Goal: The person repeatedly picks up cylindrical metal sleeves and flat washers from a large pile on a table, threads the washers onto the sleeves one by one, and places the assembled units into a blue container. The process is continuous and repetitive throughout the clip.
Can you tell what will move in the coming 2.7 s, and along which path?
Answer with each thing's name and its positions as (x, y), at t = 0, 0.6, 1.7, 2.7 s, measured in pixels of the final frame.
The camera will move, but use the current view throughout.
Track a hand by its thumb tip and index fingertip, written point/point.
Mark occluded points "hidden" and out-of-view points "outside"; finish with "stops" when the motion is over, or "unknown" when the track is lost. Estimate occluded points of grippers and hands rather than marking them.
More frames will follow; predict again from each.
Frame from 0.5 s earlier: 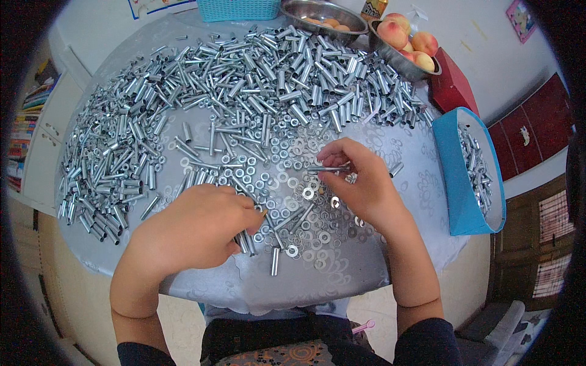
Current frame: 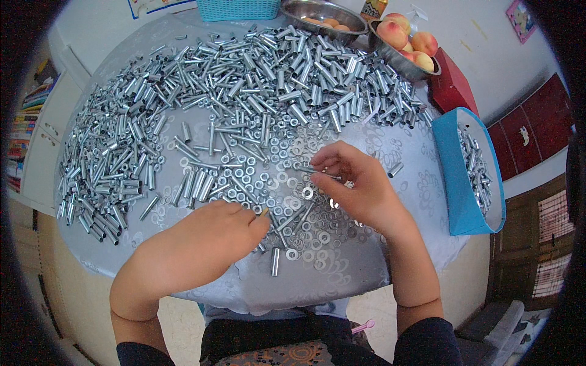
long steel bolt: (317, 172) (296, 180) (285, 177) hidden
cylindrical metal sleeve: (255, 206) (273, 160) hidden hidden
left hand: (249, 250)/(256, 231) (262, 151)/(269, 149) (279, 194)/(278, 177) (286, 200)/(281, 179)
right hand: (315, 181)/(315, 165) (304, 195)/(303, 178) (308, 204)/(295, 138) (321, 171)/(314, 157)

